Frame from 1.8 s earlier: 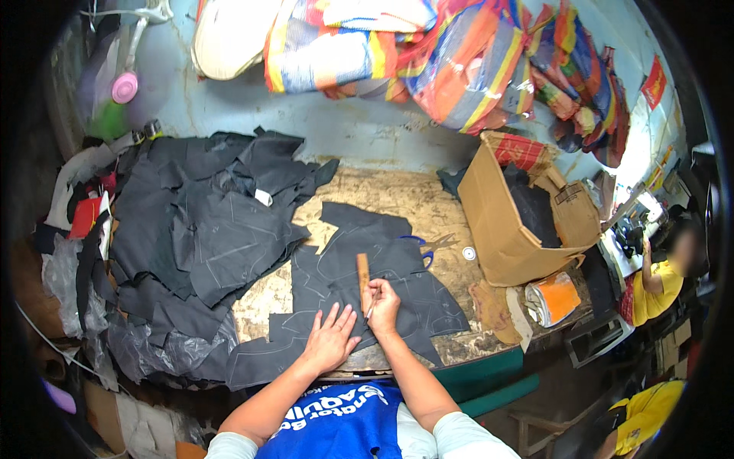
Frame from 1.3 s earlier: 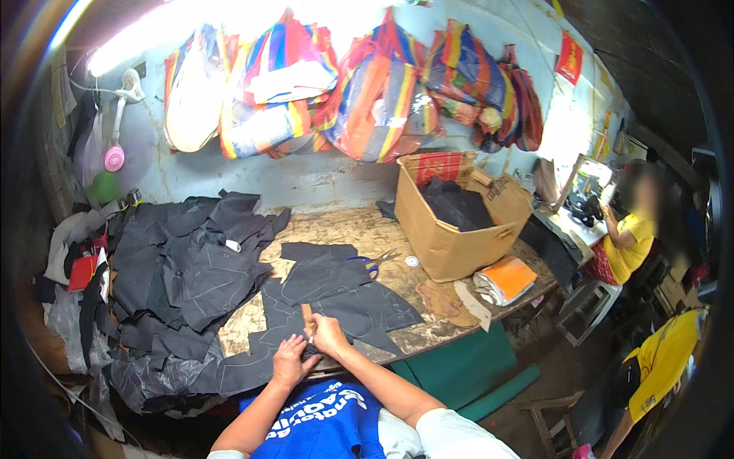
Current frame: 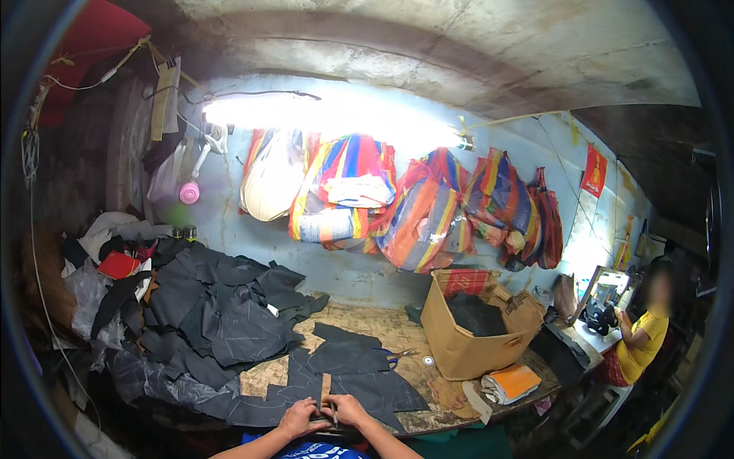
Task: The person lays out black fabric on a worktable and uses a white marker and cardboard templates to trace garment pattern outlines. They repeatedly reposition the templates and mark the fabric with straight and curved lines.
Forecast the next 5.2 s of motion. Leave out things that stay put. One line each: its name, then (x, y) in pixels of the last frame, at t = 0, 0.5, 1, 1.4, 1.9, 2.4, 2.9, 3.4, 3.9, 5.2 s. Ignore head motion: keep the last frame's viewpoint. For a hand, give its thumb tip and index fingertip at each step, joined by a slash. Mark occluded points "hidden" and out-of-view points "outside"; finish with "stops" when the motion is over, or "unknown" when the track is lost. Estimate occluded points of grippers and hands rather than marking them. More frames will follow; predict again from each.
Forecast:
cardboard strip template: (326, 391) (325, 393) (326, 395) (340, 391) (373, 381) (366, 384) (329, 395) stops
white marking pen: (335, 415) (336, 417) (344, 410) (351, 405) (369, 400) (366, 402) (338, 406) (388, 384) (381, 388) (346, 369)
left hand: (329, 426)/(316, 414) (327, 424)/(316, 415) (317, 409)/(307, 393) (314, 408)/(309, 389) (345, 394)/(345, 379) (322, 406)/(320, 393) (318, 407)/(320, 396) (329, 415)/(329, 393) (332, 409)/(330, 388) (333, 412)/(333, 387)
right hand: (321, 411)/(323, 400) (323, 409)/(325, 401) (333, 405)/(332, 395) (342, 404)/(344, 386) (369, 393)/(374, 378) (359, 395)/(362, 383) (326, 405)/(328, 392) (372, 379)/(367, 377) (362, 385)/(361, 383) (333, 372)/(335, 373)

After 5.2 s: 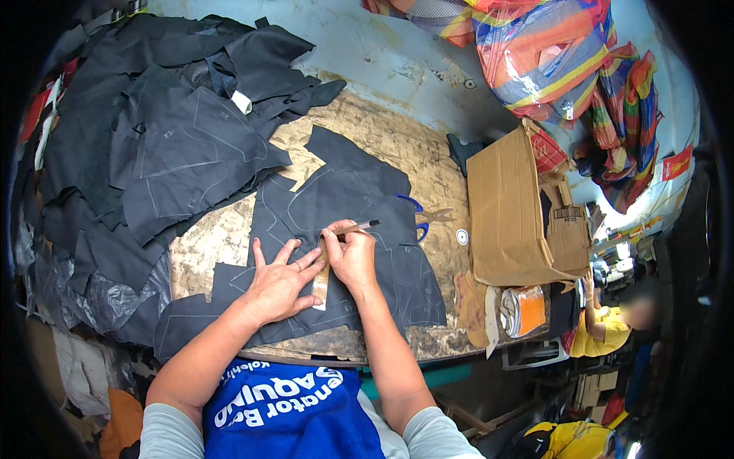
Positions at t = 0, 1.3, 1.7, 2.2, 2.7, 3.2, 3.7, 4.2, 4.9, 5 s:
cardboard strip template: (322, 275) (321, 269) (292, 281) (260, 251) (307, 274) (316, 282) (422, 287) (402, 275) (431, 280) (445, 282)
white marking pen: (350, 228) (356, 316) (359, 298) (355, 303) (325, 320) (341, 313) (438, 326) (416, 306) (445, 311) (458, 310)
large black fabric piece with traced outlines: (333, 223) (333, 223) (333, 223) (333, 223) (333, 223) (333, 223) (333, 254) (247, 269) (250, 198) (358, 206)
left hand: (317, 304)/(323, 258) (314, 301)/(318, 263) (292, 316)/(293, 274) (256, 271)/(258, 248) (300, 292)/(295, 264) (306, 292)/(300, 295) (272, 271)/(282, 244) (198, 263)/(220, 242) (258, 40)/outside (318, 175)/(296, 30)
right hand: (327, 230)/(330, 231) (332, 304)/(333, 303) (328, 289)/(329, 287) (331, 287)/(331, 284) (319, 302)/(315, 294) (308, 299)/(324, 287) (422, 294)/(437, 290) (406, 279)/(416, 275) (434, 285)/(444, 285) (448, 287)/(459, 288)

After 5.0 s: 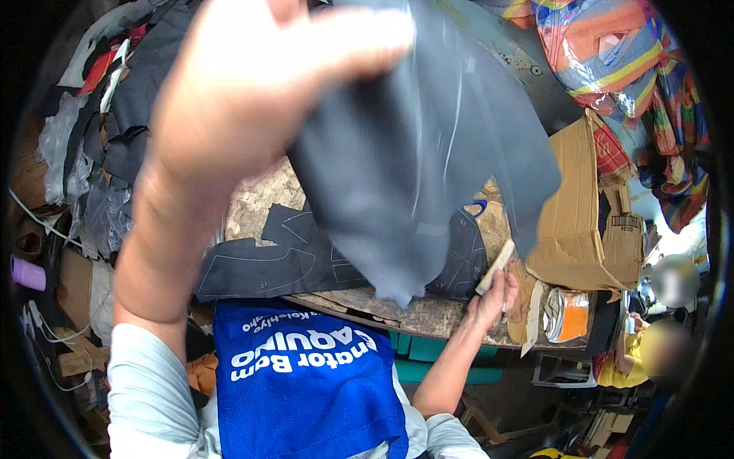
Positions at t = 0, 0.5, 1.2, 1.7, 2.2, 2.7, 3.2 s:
cardboard strip template: (495, 266) (441, 253) (460, 264) (478, 266) (530, 306) (469, 273) (480, 275)
white marking pen: (503, 298) (459, 285) (462, 303) (486, 309) (523, 340) (465, 313) (477, 318)
large black fabric piece with traced outlines: (413, 143) (275, 239) (255, 234) (388, 207) (403, 205) (384, 210) (384, 210)
angular black fabric piece with traced outlines: (262, 108) (262, 108) (262, 108) (262, 108) (262, 108) (259, 115) (412, 188)
left hand: (368, 75)/outside (232, 277)/(201, 235) (182, 220)/(186, 200) (417, 84)/(432, 51) (338, 163)/(313, 109) (313, 142)/(317, 128) (408, 239)/(414, 226)
right hand: (498, 272)/(508, 276) (448, 263)/(456, 257) (464, 272)/(469, 270) (480, 276)/(489, 275) (531, 311)/(536, 314) (472, 284)/(478, 284) (482, 285)/(488, 286)

